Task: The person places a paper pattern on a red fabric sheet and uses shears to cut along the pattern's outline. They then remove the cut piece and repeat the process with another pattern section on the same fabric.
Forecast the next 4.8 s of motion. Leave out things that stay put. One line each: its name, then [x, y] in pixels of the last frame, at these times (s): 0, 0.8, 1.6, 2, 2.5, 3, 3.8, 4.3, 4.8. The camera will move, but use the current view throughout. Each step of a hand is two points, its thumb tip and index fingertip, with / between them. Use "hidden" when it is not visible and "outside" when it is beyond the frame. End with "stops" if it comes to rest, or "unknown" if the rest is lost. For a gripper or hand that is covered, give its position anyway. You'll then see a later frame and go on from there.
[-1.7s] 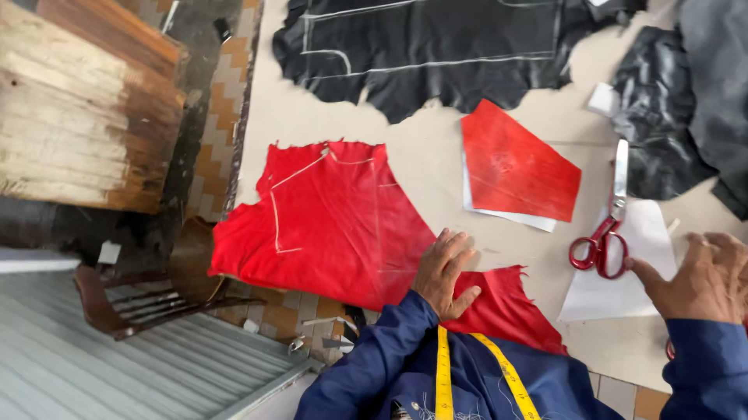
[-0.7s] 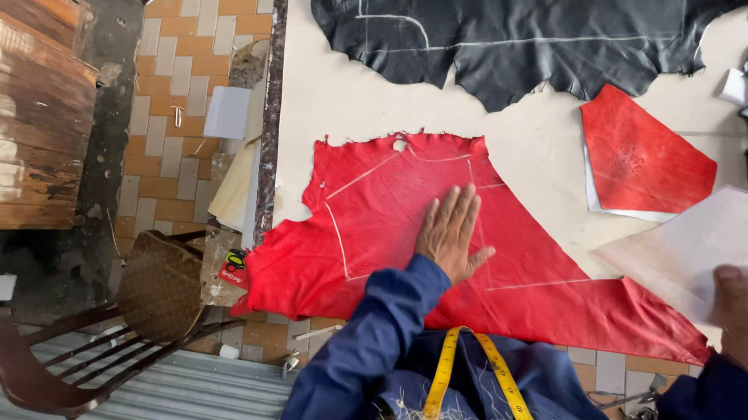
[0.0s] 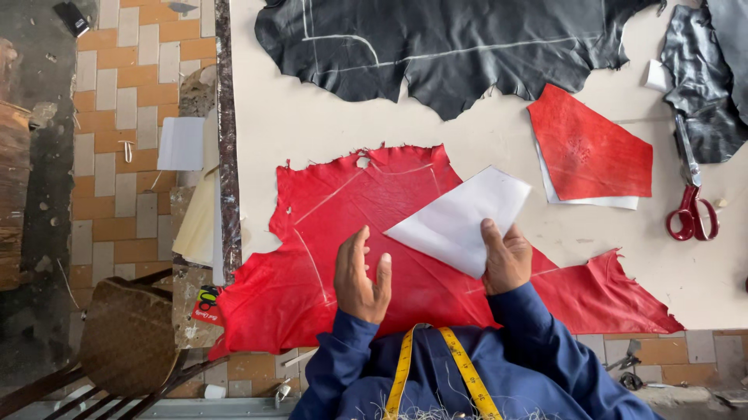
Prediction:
white paper pattern: [465, 219] [444, 243] [480, 254] [467, 241] [414, 223] [438, 224] [452, 218] [444, 218] [439, 222]
left hand: [383, 255]/[361, 227] [418, 261]/[406, 231] [448, 280]/[441, 248] [430, 265]/[433, 242] [371, 204]/[366, 183] [423, 183]/[425, 170] [456, 232]/[441, 185] [457, 231]/[442, 185] [399, 222]/[385, 181]
right hand: [494, 221]/[492, 210] [482, 256]/[489, 235] [518, 251]/[520, 238] [505, 244]/[511, 230] [434, 253]/[434, 213] [449, 275]/[454, 236] [428, 160]/[438, 159] [428, 145]/[439, 144] [418, 238]/[423, 199]

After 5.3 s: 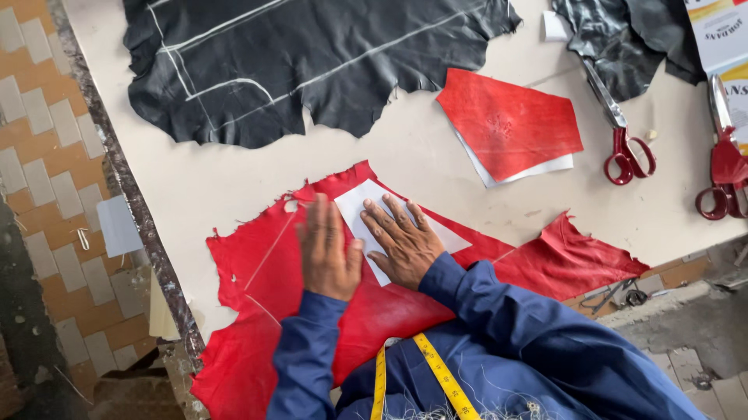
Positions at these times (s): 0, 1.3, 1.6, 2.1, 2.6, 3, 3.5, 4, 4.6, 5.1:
white paper pattern: [388, 228] [405, 209] [408, 213] [406, 209] [406, 208] [402, 207] [390, 215] [398, 210] [384, 206] [390, 214]
left hand: [355, 238]/[331, 201] [427, 224]/[391, 175] [432, 222]/[389, 173] [432, 220]/[377, 173] [433, 217]/[377, 169] [426, 223]/[370, 175] [413, 226]/[361, 183] [424, 224]/[363, 175] [402, 217]/[351, 177] [403, 220]/[361, 191]
right hand: [373, 254]/[365, 213] [453, 269]/[449, 232] [458, 268]/[458, 230] [460, 265]/[460, 226] [460, 263]/[462, 224] [449, 270]/[455, 229] [665, 150]/[659, 139] [656, 133]/[668, 133] [483, 156]/[482, 147] [322, 184]/[314, 181]

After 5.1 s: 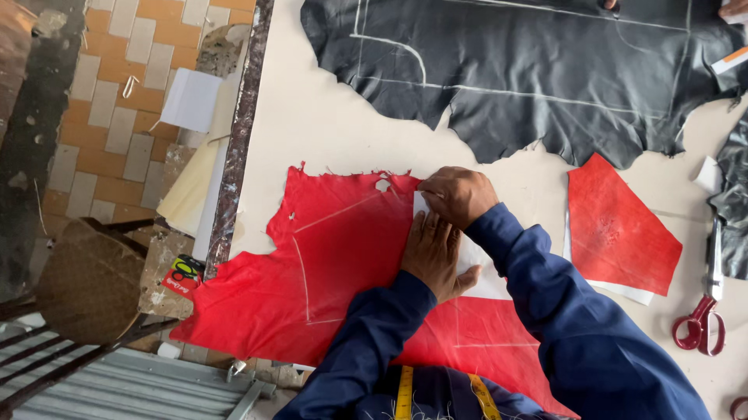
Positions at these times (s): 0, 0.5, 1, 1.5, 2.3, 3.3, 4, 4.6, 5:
left hand: [478, 268]/[452, 217] [476, 269]/[457, 210] [476, 269]/[455, 207] [479, 273]/[453, 210] [483, 274]/[457, 206] [490, 282]/[462, 207] stops
right hand: [429, 193]/[423, 186] [457, 191]/[457, 189] [472, 194]/[470, 188] [462, 200]/[462, 193] [492, 261]/[495, 253] [521, 326]/[527, 319] [506, 323]/[511, 317] stops

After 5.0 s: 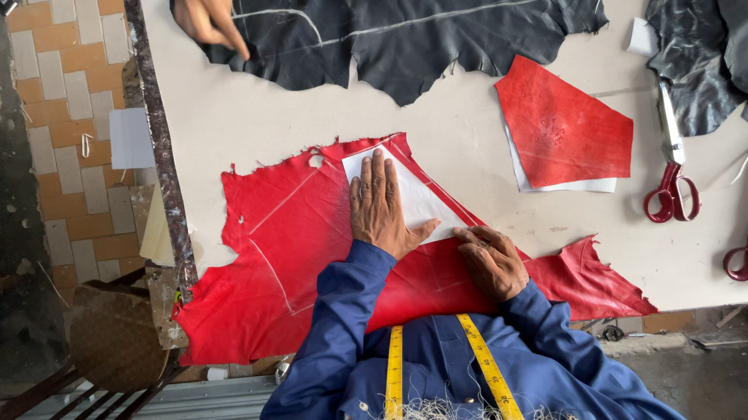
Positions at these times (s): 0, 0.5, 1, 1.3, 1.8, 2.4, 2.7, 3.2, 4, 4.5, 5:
white paper pattern: [414, 201] [410, 199] [396, 209] [393, 211] [397, 196] [392, 198] [392, 199] [398, 196] [384, 195] [384, 159] [378, 141]
left hand: [438, 221]/[384, 157] [438, 221]/[383, 158] [371, 225]/[390, 179] [357, 246]/[400, 198] [364, 198]/[411, 196] [370, 202]/[412, 195] [369, 201]/[413, 195] [381, 200]/[419, 191] [427, 187]/[413, 166] [451, 166]/[417, 143] [441, 150]/[408, 129]
right hand: [466, 255]/[466, 245] [451, 248]/[449, 240] [433, 247]/[426, 240] [428, 251]/[420, 244] [377, 263]/[365, 257] [411, 252]/[401, 243] [450, 241]/[442, 233] [463, 232]/[446, 224] [472, 238]/[459, 227] [395, 188]/[372, 169] [389, 194]/[364, 191]

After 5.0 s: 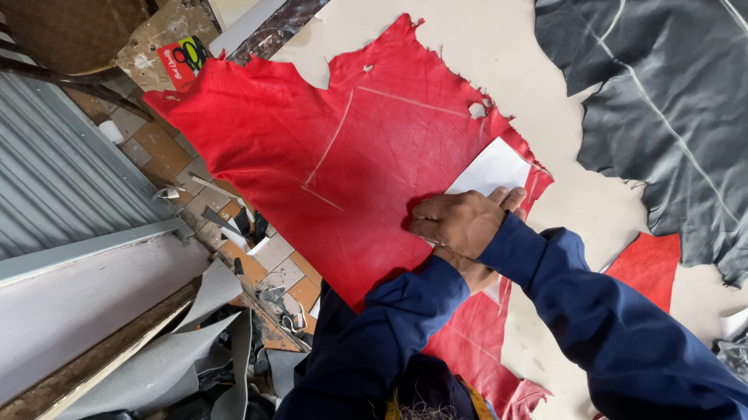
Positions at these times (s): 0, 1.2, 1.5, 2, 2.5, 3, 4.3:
white paper pattern: [485, 177] [448, 215] [484, 177] [460, 196] [451, 220] [446, 221] [538, 283]
small piece of tailor's chalk: hidden hidden hidden hidden [555, 321] outside [543, 403]
left hand: [516, 244]/[518, 201] [501, 248]/[512, 225] [494, 257]/[493, 250] [492, 240]/[503, 210] [487, 255]/[500, 223] [473, 255]/[493, 229] [578, 329]/[581, 274]
right hand: [443, 221]/[427, 194] [471, 189]/[457, 174] [451, 216]/[430, 204] [502, 129]/[500, 117] [550, 317]/[559, 309] outside/[576, 418] [558, 409]/[571, 410]

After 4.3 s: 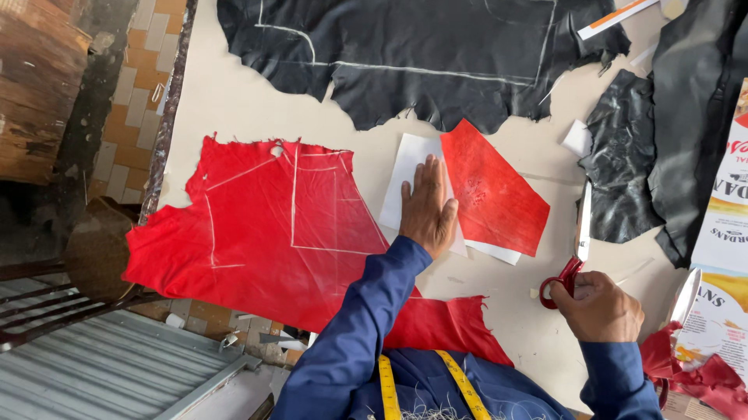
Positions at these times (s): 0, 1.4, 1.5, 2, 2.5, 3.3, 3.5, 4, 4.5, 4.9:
white paper pattern: [411, 192] [396, 206] [394, 202] [398, 195] [394, 194] [410, 160] [399, 177] stops
red-handled shears: [579, 257] [566, 258] [566, 258] [566, 258] [566, 258] [566, 258] [566, 258] [578, 257] [501, 286] [441, 269]
white paper pattern with curved edge: [493, 251] [449, 173] [451, 168] [452, 163] [452, 162] [429, 171] stops
left hand: [456, 202]/[434, 162] [413, 242]/[403, 202] [414, 242]/[405, 202] [410, 237]/[403, 196] [412, 235]/[406, 195] [439, 223]/[431, 185] [330, 236]/[322, 216] [288, 247]/[258, 230] [294, 248]/[262, 231] [301, 250]/[269, 232]
right hand: [551, 288]/[578, 283] [474, 220]/[467, 211] [470, 223]/[467, 210] [466, 227]/[463, 207] [476, 223]/[475, 226] [492, 230]/[498, 205] [540, 266]/[558, 254] [578, 291]/[596, 297] [556, 304]/[580, 312] [502, 287]/[526, 285]

